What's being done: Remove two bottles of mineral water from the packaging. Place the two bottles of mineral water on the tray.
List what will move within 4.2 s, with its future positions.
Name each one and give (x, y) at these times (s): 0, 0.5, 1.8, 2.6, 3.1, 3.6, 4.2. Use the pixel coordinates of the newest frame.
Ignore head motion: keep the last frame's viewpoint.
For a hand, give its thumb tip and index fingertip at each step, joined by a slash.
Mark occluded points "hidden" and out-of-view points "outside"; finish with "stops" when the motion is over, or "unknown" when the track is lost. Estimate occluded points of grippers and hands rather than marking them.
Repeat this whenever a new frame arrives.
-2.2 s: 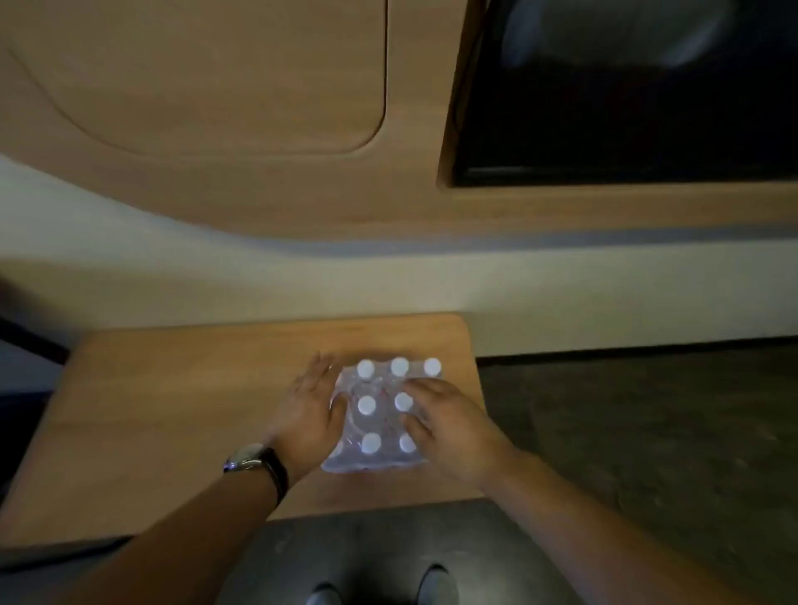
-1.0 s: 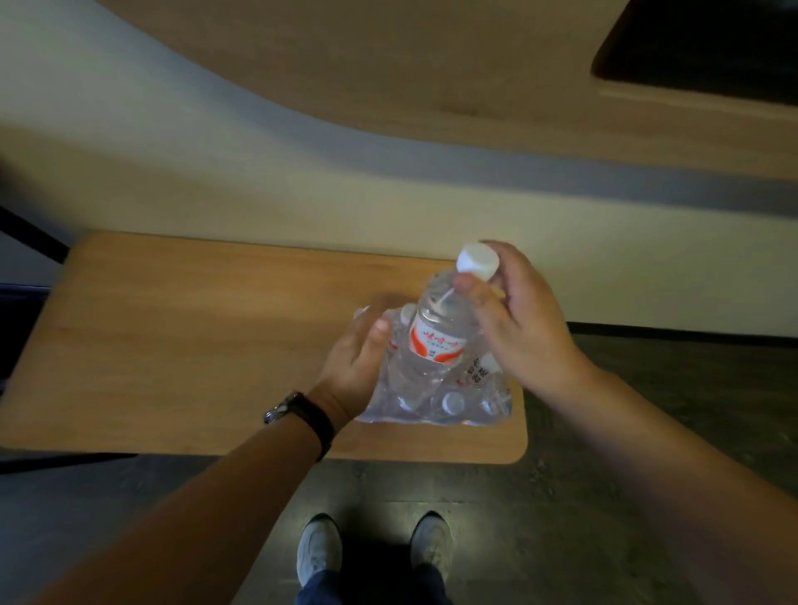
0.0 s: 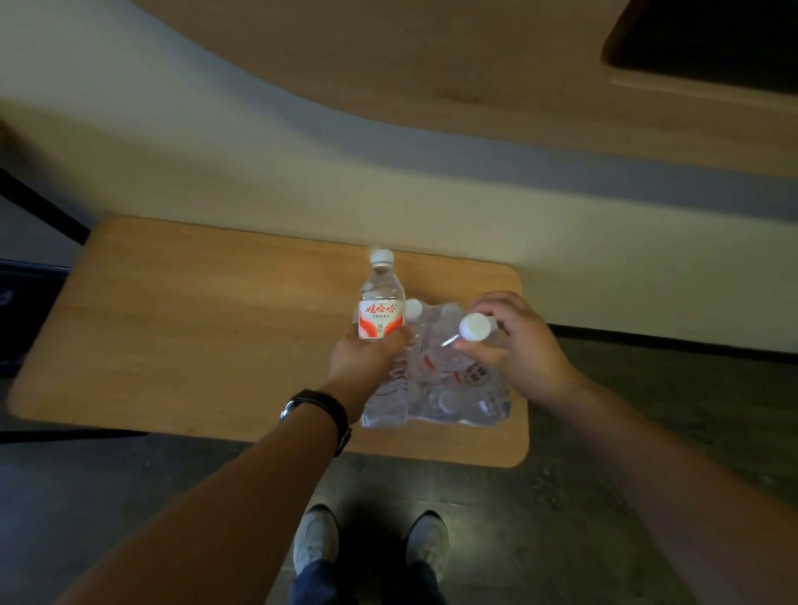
red-label water bottle: (382, 331) (318, 369) hidden hidden outside outside outside
red-label water bottle: (451, 353) (411, 360) hidden hidden outside outside outside
left hand: (412, 329)/(396, 327) (347, 363)/(333, 360) unknown
right hand: (452, 346)/(464, 318) (400, 236)/(391, 277) unknown

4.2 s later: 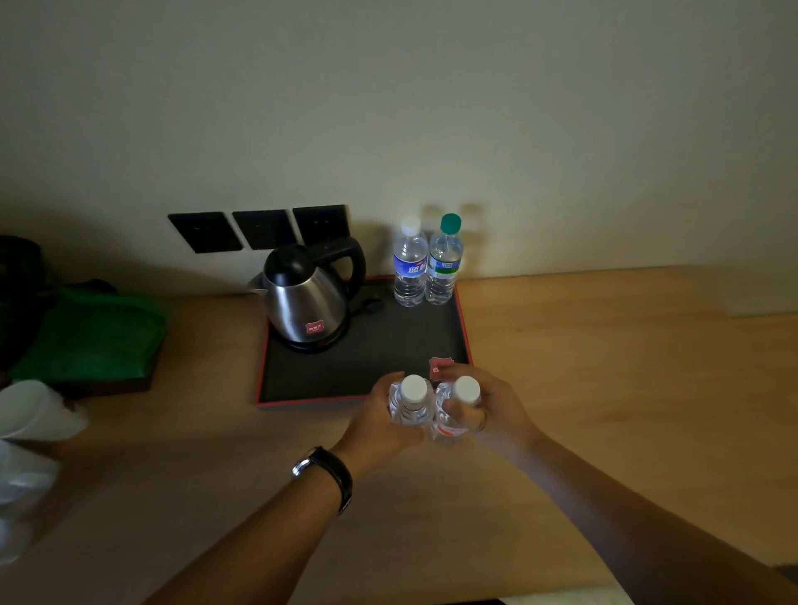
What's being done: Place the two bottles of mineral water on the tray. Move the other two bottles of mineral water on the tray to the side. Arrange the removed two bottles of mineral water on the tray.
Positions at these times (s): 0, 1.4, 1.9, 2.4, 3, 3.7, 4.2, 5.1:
red-label water bottle: (413, 405) (405, 414) (405, 414) (405, 414) (405, 414) (413, 410) (414, 405) (408, 270)
red-label water bottle: (455, 412) (454, 412) (454, 412) (454, 412) (454, 412) (456, 414) (456, 409) (444, 271)
blue-label water bottle with white cap: (410, 264) (430, 255) (626, 312) (689, 372) (697, 364) (697, 364) (697, 364) hidden
green-capped water bottle: (443, 262) (464, 263) (665, 333) (733, 398) (747, 396) (747, 396) (747, 396) hidden
left hand: (428, 433)/(410, 380) (453, 226)/(443, 210) (675, 290)/(675, 271) (757, 360)/(749, 336) (607, 311)/(599, 284) (437, 424)/(424, 377) (434, 400)/(432, 375) (423, 240)/(415, 225)
right hand: (438, 406)/(442, 374) (471, 235)/(477, 215) (700, 304)/(717, 283) (787, 378)/outside (614, 312)/(619, 292) (449, 427)/(450, 375) (453, 404)/(455, 387) (441, 243)/(441, 231)

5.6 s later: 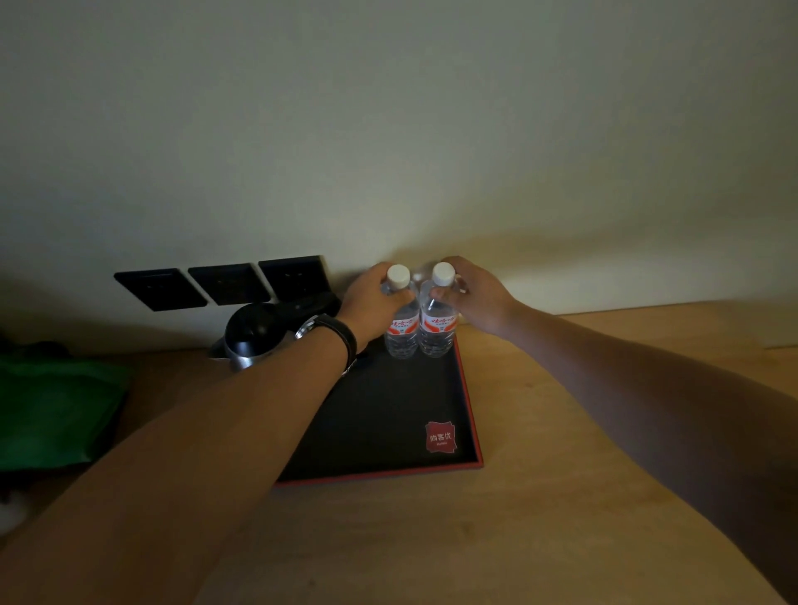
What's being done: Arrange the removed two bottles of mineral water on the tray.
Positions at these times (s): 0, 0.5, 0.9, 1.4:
left hand: (411, 292)/(404, 273) (412, 292)/(403, 273) (413, 293)/(402, 272) (418, 285)/(400, 253)
right hand: (433, 289)/(434, 269) (433, 289)/(434, 273) (432, 286)/(433, 268) (428, 289)/(440, 252)

